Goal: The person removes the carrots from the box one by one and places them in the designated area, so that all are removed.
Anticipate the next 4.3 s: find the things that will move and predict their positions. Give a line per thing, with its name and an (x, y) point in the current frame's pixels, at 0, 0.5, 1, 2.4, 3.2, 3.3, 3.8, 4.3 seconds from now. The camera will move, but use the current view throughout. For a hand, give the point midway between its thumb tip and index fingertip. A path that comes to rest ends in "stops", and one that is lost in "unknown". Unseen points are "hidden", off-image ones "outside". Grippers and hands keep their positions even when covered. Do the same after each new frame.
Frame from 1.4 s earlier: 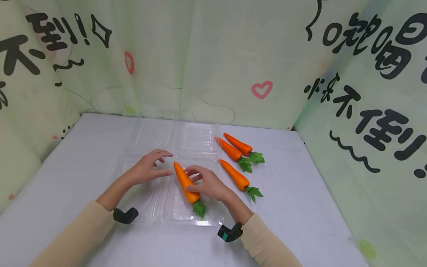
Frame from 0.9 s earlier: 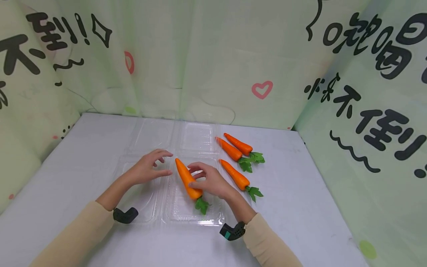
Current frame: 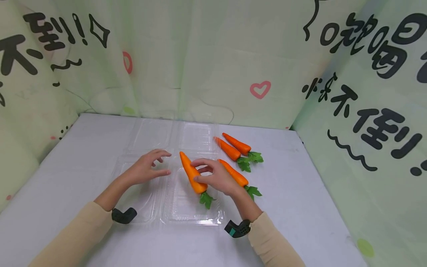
orange toy carrot with green leaves: (195, 177) (199, 174) (203, 171) (214, 167) (218, 166) stops
right hand: (198, 170) (202, 168) (207, 165) (218, 162) (221, 161) (221, 161) (223, 160) (225, 160)

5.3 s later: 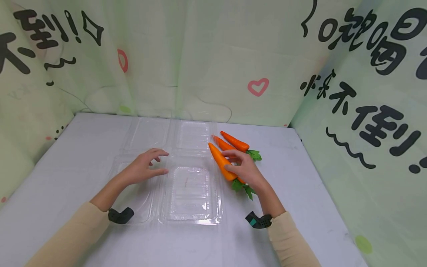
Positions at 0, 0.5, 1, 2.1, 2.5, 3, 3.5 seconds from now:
orange toy carrot with green leaves: (224, 165) (229, 163) (234, 161) (235, 160) (235, 162) (235, 165) (234, 166)
right hand: (228, 159) (233, 158) (238, 157) stops

